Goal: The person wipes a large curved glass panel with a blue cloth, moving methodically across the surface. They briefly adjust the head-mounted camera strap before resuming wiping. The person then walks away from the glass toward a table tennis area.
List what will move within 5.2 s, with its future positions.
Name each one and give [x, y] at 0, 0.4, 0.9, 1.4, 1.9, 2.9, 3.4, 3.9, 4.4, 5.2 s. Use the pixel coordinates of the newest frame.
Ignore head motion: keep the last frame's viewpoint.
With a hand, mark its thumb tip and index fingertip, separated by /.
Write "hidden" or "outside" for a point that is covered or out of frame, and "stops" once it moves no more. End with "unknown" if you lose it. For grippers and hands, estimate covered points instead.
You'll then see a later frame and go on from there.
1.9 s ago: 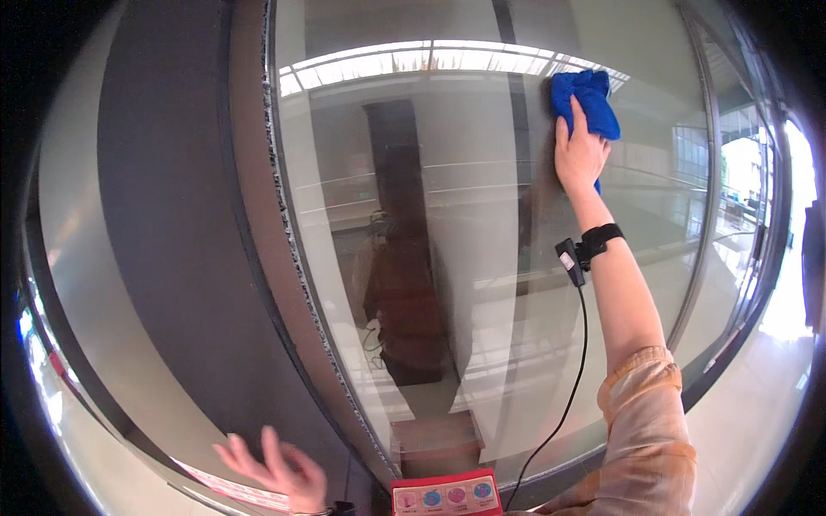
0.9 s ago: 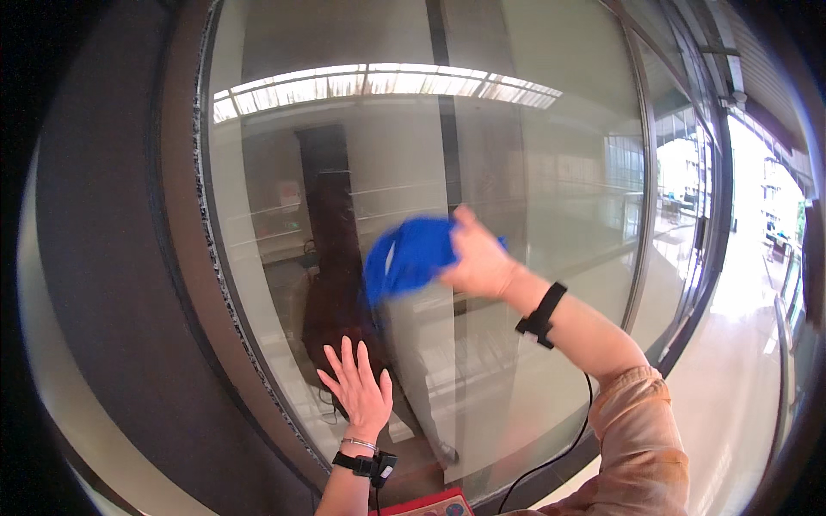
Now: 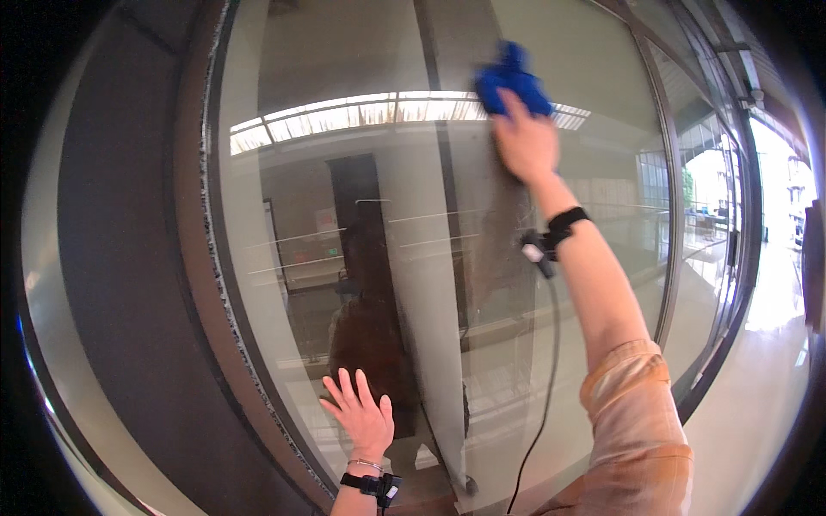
blue cloth: [512, 85] [473, 266] [483, 169] [486, 219] [432, 422] [322, 352] [360, 480] [388, 514] [377, 512] [426, 478]
left hand: [382, 398]/[357, 371] [377, 397]/[351, 371] [375, 398]/[353, 371] [377, 397]/[357, 370] [355, 448]/[329, 425] [334, 507]/[335, 498] outside outside outside [370, 487]/[375, 478]
right hand: [501, 124]/[504, 101] [484, 299]/[479, 290] [478, 217]/[465, 195] [476, 269]/[469, 243] [453, 423]/[439, 418] [342, 390]/[322, 379] [386, 491]/[385, 489] outside outside/[396, 514] [453, 490]/[450, 485]

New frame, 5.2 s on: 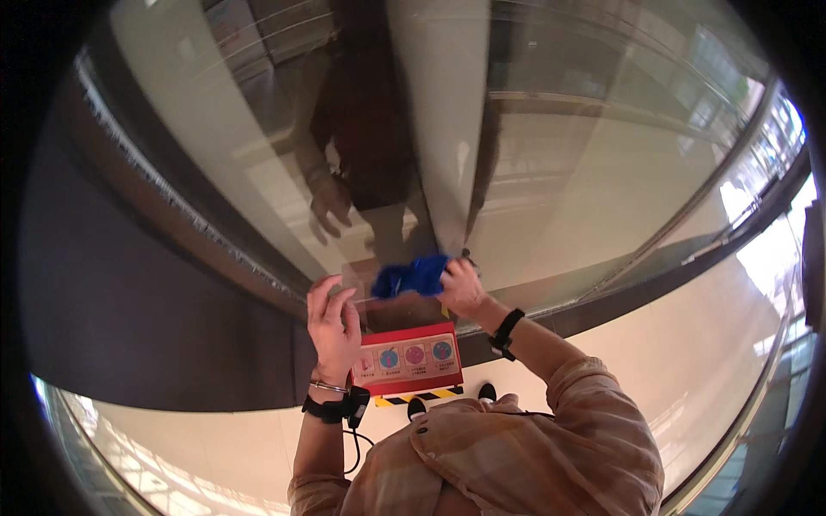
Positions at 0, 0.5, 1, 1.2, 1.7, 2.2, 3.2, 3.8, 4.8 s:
blue cloth: [414, 276] [552, 194] [679, 134] [533, 57] hidden hidden [445, 55] outside hidden
left hand: [346, 303]/[351, 291] [402, 217]/[409, 192] [436, 160]/[429, 114] [425, 161]/[417, 118] [436, 162]/[428, 119] [426, 165]/[418, 123] [439, 163]/[432, 125] [440, 164]/[438, 123] [460, 162]/[464, 119]
right hand: [444, 295]/[441, 289] [524, 216]/[540, 196] [651, 137]/[673, 122] [527, 118]/[519, 82] unknown

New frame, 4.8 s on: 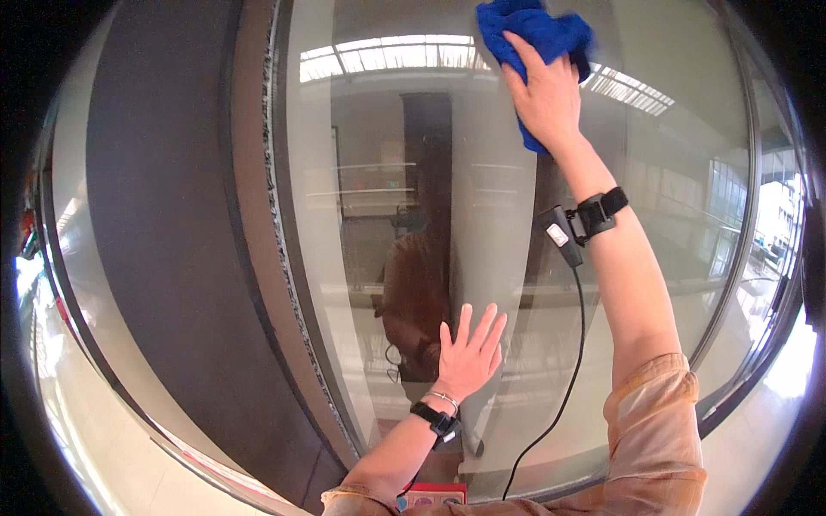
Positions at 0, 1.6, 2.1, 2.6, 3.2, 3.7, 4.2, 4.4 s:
blue cloth: [536, 41] [541, 389] [528, 455] [590, 420] [605, 425] [605, 428] [631, 361] [664, 385]
left hand: [494, 347]/[500, 316] [496, 402]/[508, 396] [540, 389]/[554, 379] [537, 384]/[543, 360] [531, 382]/[531, 363] [539, 379]/[544, 357] [529, 392]/[537, 372] [532, 390]/[541, 372]
right hand: [503, 56]/[503, 27] [521, 391]/[535, 381] [526, 445]/[542, 447] [566, 419]/[581, 421] [602, 416]/[607, 422] [593, 423]/[603, 426] [613, 365]/[628, 353] [656, 380]/[662, 383]

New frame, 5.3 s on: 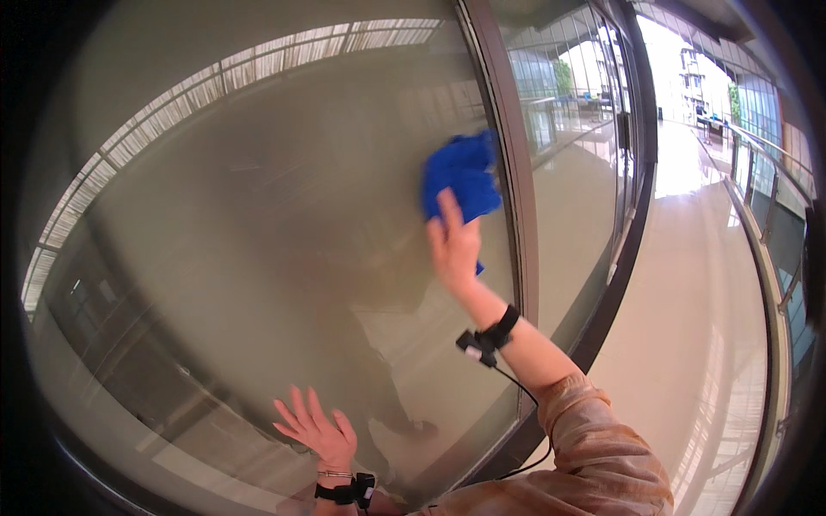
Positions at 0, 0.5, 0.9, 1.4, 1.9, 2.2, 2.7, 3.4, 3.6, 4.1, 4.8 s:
blue cloth: [461, 179] [477, 92] [218, 280] [241, 24] [399, 9] [180, 353] [159, 93] [451, 49] [312, 132] [361, 33] [454, 170]
left hand: [330, 411]/[308, 389] [348, 405]/[328, 384] [346, 410]/[333, 388] [353, 407]/[341, 387] [361, 402]/[351, 380] [360, 402]/[352, 379] [360, 402]/[350, 379] [359, 402]/[350, 381] [352, 407]/[342, 387] [356, 405]/[348, 384] [348, 409]/[336, 387]
right hand: [433, 219]/[440, 192] [453, 118]/[467, 95] [273, 289]/[250, 284] [239, 88]/[223, 61] [370, 25]/outside [230, 360]/[213, 351] [175, 152]/[153, 135] [407, 53]/[433, 33] [310, 192]/[308, 159] [332, 84]/[337, 53] [429, 213]/[439, 181]

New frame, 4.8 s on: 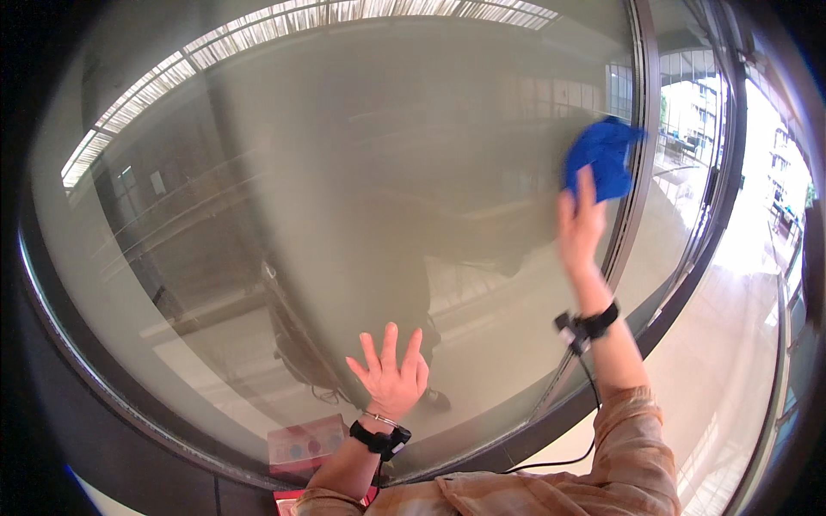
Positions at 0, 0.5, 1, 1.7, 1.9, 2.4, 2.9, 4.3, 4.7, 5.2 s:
blue cloth: [600, 161] [522, 173] [417, 379] [524, 321] [557, 346] [556, 332] [485, 405] [634, 234] [604, 315] [657, 230]
left hand: [413, 356]/[413, 331] [408, 359]/[401, 331] [323, 418]/[312, 397] [396, 400]/[409, 386] [439, 372]/[455, 361] [500, 346]/[516, 330] [477, 341]/[487, 322] [622, 301]/[632, 294] [633, 288]/[638, 280] [620, 273]/[624, 256]
right hand: [563, 191]/[585, 166] [490, 228]/[499, 186] [431, 388]/[416, 376] [511, 342]/[520, 325] [542, 342]/[561, 340] [527, 346]/[554, 331] [489, 392]/[492, 398] [613, 256]/[628, 238] [591, 309]/[601, 304] [642, 235]/[653, 228]

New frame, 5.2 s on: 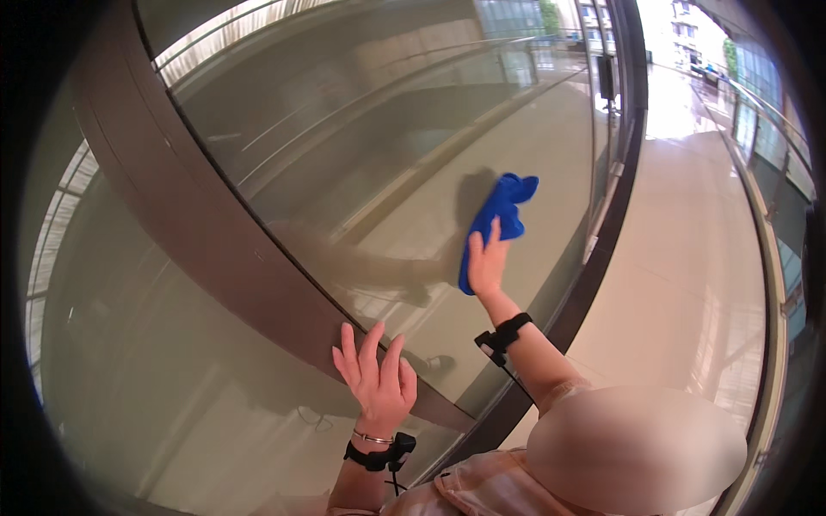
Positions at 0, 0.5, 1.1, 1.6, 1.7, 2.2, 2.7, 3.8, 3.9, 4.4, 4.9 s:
blue cloth: [497, 217] [417, 193] outside [217, 72] [267, 10] [385, 210] [457, 47] [511, 3] [544, 60] [457, 260] [429, 205]
left hand: [395, 361]/[393, 337] [372, 324]/[352, 293] [383, 306]/[371, 276] [382, 310]/[370, 280] [383, 310]/[372, 281] [385, 315]/[365, 288] [383, 312]/[360, 287] [393, 308]/[374, 282] [396, 305]/[377, 280] [377, 318]/[356, 291] [374, 318]/[353, 290]
right hand: [471, 237]/[491, 216] [419, 232]/[416, 198] [359, 20]/outside [284, 59]/[244, 46] [321, 22]/[291, 2] [415, 215]/[397, 204] [448, 101]/[450, 75] [492, 4]/outside [527, 46]/[543, 41] [456, 277]/[444, 245] [436, 228]/[425, 202]

